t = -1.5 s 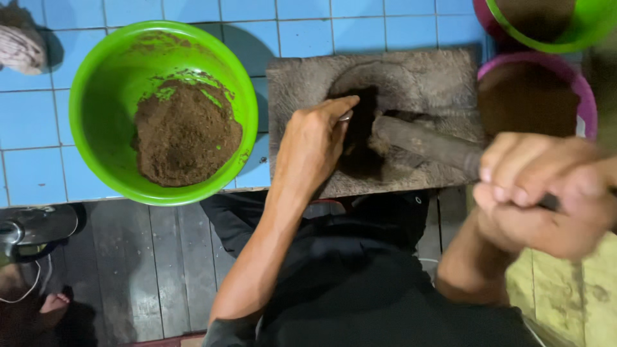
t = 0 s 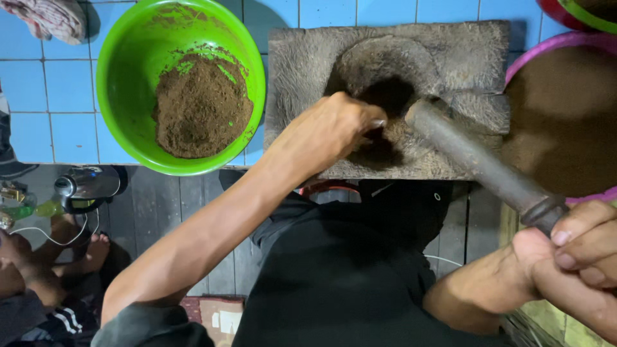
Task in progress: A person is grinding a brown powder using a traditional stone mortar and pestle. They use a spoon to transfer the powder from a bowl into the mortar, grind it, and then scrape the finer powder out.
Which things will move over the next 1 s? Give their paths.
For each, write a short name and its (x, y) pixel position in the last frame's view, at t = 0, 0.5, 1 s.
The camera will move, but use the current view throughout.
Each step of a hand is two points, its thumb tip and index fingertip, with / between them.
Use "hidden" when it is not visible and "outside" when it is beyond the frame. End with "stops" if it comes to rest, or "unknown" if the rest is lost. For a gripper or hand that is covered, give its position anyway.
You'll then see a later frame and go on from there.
metal spoon: (379, 124) (392, 65) (400, 95)
long dark pestle: (496, 175) (492, 173) (486, 169)
left hand: (361, 124)/(382, 123) (375, 73)/(374, 80) (364, 103)/(374, 111)
right hand: (555, 200)/(554, 259) (603, 269)/(583, 276) (603, 277)/(573, 263)

